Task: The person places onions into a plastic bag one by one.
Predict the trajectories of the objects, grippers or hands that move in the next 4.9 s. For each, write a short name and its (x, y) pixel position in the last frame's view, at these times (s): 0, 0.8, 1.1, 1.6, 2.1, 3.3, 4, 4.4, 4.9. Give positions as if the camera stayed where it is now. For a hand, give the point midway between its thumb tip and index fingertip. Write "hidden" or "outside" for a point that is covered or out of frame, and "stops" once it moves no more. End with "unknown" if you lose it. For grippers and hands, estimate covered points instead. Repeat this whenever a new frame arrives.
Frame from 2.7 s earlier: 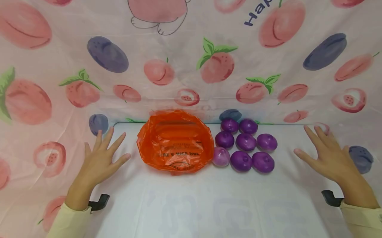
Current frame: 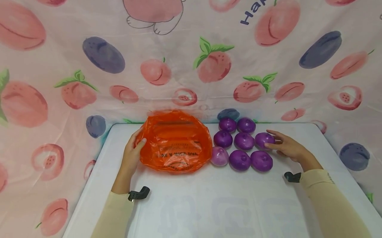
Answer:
purple onion: (264, 141) (265, 142) (265, 142) (265, 142) (266, 142) (268, 139) (255, 136) (245, 134) (233, 132)
right hand: (266, 138) (266, 138) (266, 138) (267, 138) (267, 138) (271, 136) (257, 134) (246, 131) (234, 130)

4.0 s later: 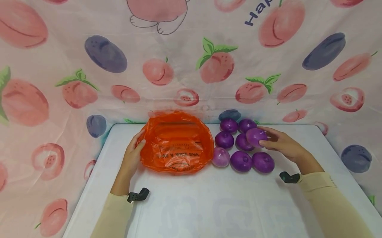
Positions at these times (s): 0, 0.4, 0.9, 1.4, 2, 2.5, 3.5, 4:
purple onion: (257, 138) (247, 136) (235, 133) (225, 131) (208, 128) (193, 126) (170, 127) (166, 128)
right hand: (259, 135) (248, 132) (236, 131) (225, 127) (208, 124) (192, 122) (168, 124) (164, 126)

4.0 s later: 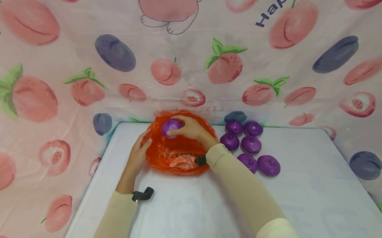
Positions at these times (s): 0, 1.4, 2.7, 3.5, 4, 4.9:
purple onion: (172, 128) (170, 137) stops
right hand: (170, 126) (170, 134) (171, 131) (172, 127) (189, 117) (229, 106)

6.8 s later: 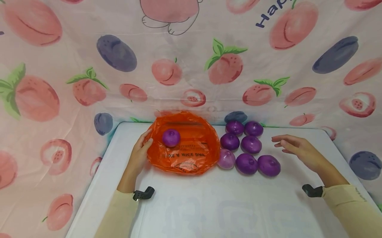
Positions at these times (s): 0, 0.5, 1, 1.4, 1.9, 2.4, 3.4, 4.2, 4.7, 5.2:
purple onion: (269, 165) (269, 165) (269, 165) (269, 165) (269, 166) (269, 166) (269, 160) (261, 152) (249, 148) (236, 144)
right hand: (278, 141) (276, 149) (272, 153) (271, 157) (271, 161) (270, 161) (272, 156) (263, 147) (251, 142) (238, 139)

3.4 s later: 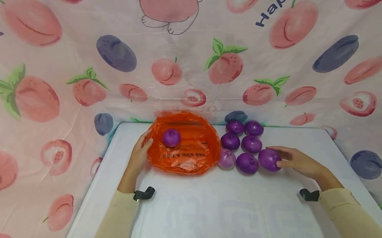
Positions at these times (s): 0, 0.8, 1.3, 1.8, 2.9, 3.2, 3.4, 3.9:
purple onion: (270, 160) (261, 152) (250, 147) (237, 144) (207, 137) (199, 138) (195, 139) (185, 142)
right hand: (272, 156) (264, 147) (252, 142) (238, 139) (205, 132) (196, 133) (191, 133) (183, 138)

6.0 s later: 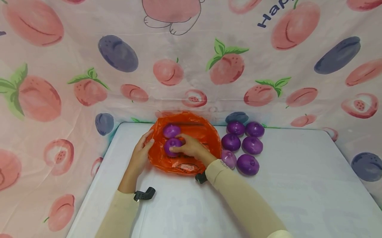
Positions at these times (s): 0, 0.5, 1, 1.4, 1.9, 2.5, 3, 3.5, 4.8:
right hand: (174, 143) (173, 143) (173, 143) (173, 141) (174, 138) (182, 130) (206, 115) (232, 109) (258, 120)

